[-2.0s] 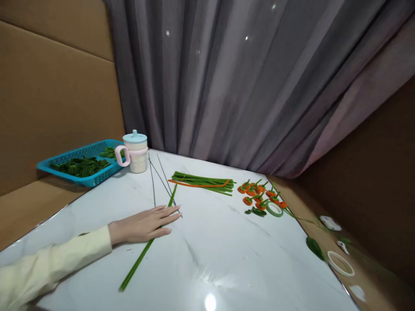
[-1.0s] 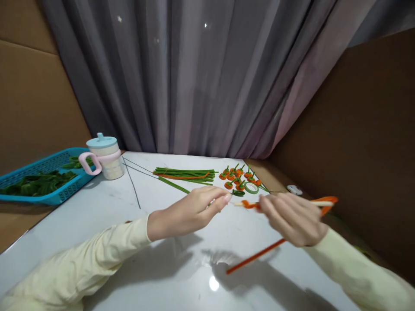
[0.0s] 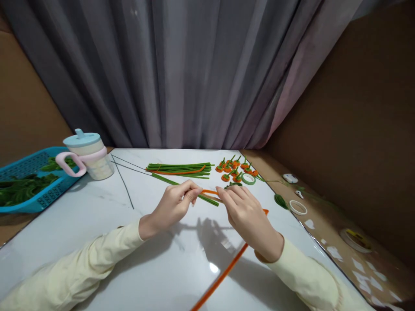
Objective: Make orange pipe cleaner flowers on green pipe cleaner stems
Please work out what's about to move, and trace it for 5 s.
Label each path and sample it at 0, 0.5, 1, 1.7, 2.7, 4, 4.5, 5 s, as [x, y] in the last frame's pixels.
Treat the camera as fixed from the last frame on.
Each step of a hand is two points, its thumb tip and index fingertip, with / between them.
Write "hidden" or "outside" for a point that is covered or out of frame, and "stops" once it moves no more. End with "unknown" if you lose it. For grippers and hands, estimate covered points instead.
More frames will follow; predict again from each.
long orange pipe cleaner: [239, 255] [244, 244] [217, 250] [238, 256] [250, 284] [242, 263] [245, 272] [241, 240]
wooden stick: [217, 199] [238, 229] [234, 211] [229, 215] [212, 195] [207, 199] [192, 193] [218, 211]
left hand: [199, 189]/[194, 202] [204, 197]/[212, 193] [198, 188]/[198, 197] [199, 189]/[201, 190] [188, 198]/[191, 203] [189, 190]/[190, 198] [182, 190]/[184, 199] [192, 186]/[193, 190]
right hand: [227, 197]/[215, 192] [225, 191]/[209, 197] [201, 200]/[194, 183] [199, 193]/[199, 205] [186, 212]/[186, 235] [186, 208]/[189, 217] [201, 206]/[192, 208] [202, 192]/[201, 203]

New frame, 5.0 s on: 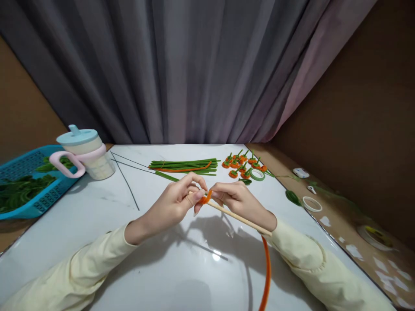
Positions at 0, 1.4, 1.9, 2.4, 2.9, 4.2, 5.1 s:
long orange pipe cleaner: [267, 251] [210, 194] [227, 258] [277, 217] [230, 253] [174, 213] [167, 223]
wooden stick: [237, 217] [241, 219] [211, 192] [225, 221] [215, 193] [191, 199] [194, 222]
left hand: [205, 188]/[205, 192] [206, 190]/[202, 201] [194, 195]/[206, 199] [199, 191]/[192, 208] [186, 183]/[198, 189] [157, 204]/[167, 207] [165, 223]/[160, 232]
right hand: [214, 193]/[213, 206] [217, 186]/[219, 197] [197, 208]/[196, 229] [218, 199]/[217, 203] [197, 196]/[193, 205] [188, 231]/[180, 231] [176, 211]/[180, 225]

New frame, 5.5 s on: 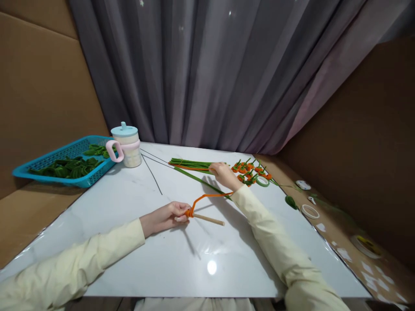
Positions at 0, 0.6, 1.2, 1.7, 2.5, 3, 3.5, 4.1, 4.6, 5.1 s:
long orange pipe cleaner: [211, 195] [212, 197] [214, 198] [204, 209] [275, 240] [273, 239] [274, 234] [219, 219] [215, 202] [214, 199]
wooden stick: [207, 219] [209, 226] [209, 229] [222, 231] [250, 199] [235, 198] [234, 206] [251, 244] [242, 205] [238, 201]
orange pipe cleaner with bent tip: [195, 168] [202, 158] [203, 165] [206, 177] stops
left hand: [192, 212]/[185, 216] [192, 213]/[186, 218] [193, 213]/[186, 219] [197, 211]/[190, 220] [213, 190]/[219, 186] [205, 205]/[226, 199] [203, 198]/[220, 202] [218, 209]/[216, 224] [209, 199]/[219, 191] [209, 195]/[216, 201]
right hand: [208, 173]/[207, 173] [225, 159]/[223, 158] [225, 168]/[225, 167] [205, 216]/[200, 215] [223, 201]/[219, 214] [214, 209]/[216, 228] [223, 216]/[222, 228] [233, 213]/[227, 227] [220, 197]/[220, 208] [217, 206]/[218, 220]

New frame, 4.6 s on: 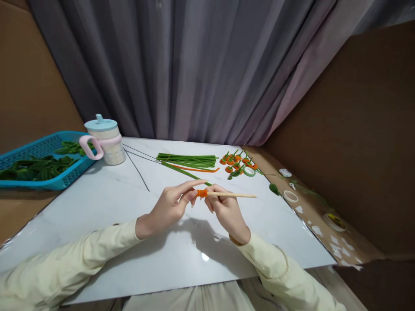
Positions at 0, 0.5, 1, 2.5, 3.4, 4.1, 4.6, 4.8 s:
long orange pipe cleaner: [202, 194] [201, 191] [253, 210] [218, 207] [217, 208] [242, 216] [242, 187] [241, 177]
wooden stick: [228, 194] [225, 191] [214, 195] [215, 210] [229, 229] [222, 191] [201, 193] [203, 190]
left hand: [196, 191]/[206, 183] [196, 188]/[204, 193] [199, 201]/[205, 203] [201, 202]/[202, 210] [199, 214]/[210, 215] [194, 197]/[203, 192] [176, 187]/[184, 193] [184, 180]/[186, 188]
right hand: [207, 189]/[208, 199] [205, 197]/[206, 210] [209, 207]/[211, 216] [203, 209]/[203, 211] [208, 209]/[205, 206] [200, 203]/[202, 215] [203, 190]/[198, 197] [205, 182]/[196, 187]

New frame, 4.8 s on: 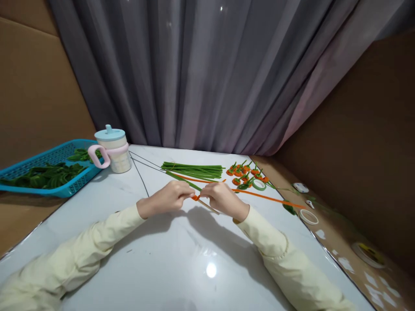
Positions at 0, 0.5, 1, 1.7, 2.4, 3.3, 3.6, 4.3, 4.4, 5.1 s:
long orange pipe cleaner: [250, 194] [252, 211] [206, 190] [231, 167] [201, 193] [201, 203] [196, 193] [201, 173] [200, 174] [253, 186]
wooden stick: [207, 206] [216, 166] [210, 175] [204, 190] [215, 207] [213, 215] [221, 209] [212, 159] [213, 160] [210, 187]
left hand: [188, 194]/[190, 203] [198, 171]/[191, 183] [192, 182]/[197, 183] [196, 184]/[195, 192] [203, 187]/[196, 197] [208, 209]/[205, 209] [207, 198]/[201, 203] [198, 161]/[192, 172] [198, 162]/[194, 173] [204, 181]/[198, 191]
right hand: [210, 197]/[200, 201] [204, 172]/[201, 181] [200, 178]/[196, 186] [206, 187]/[201, 193] [205, 197]/[206, 203] [204, 207]/[206, 211] [207, 198]/[204, 198] [204, 181]/[203, 189] [204, 185]/[202, 191] [212, 181]/[210, 186]

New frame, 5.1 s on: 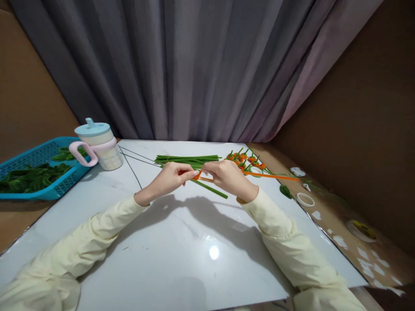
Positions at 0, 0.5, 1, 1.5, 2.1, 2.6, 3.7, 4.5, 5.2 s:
long orange pipe cleaner: [250, 174] [195, 168] [256, 194] [194, 183] [233, 198] [228, 195] [226, 195] [198, 186] [213, 207]
wooden stick: [205, 179] [213, 163] [202, 172] [207, 187] [204, 174] [199, 177] [198, 176] [215, 188] [203, 173]
left hand: [198, 172]/[193, 184] [195, 161]/[191, 173] [190, 173]/[195, 176] [194, 181]/[193, 187] [190, 175]/[193, 175] [190, 176]/[194, 176] [188, 180]/[196, 180] [198, 183]/[201, 188] [188, 175]/[194, 175]
right hand: [207, 172]/[206, 177] [197, 170]/[197, 179] [200, 181]/[198, 188] [196, 182]/[200, 190] [196, 178]/[195, 185] [194, 184]/[194, 187] [197, 190]/[192, 186] [202, 184]/[206, 192] [195, 177]/[192, 184]

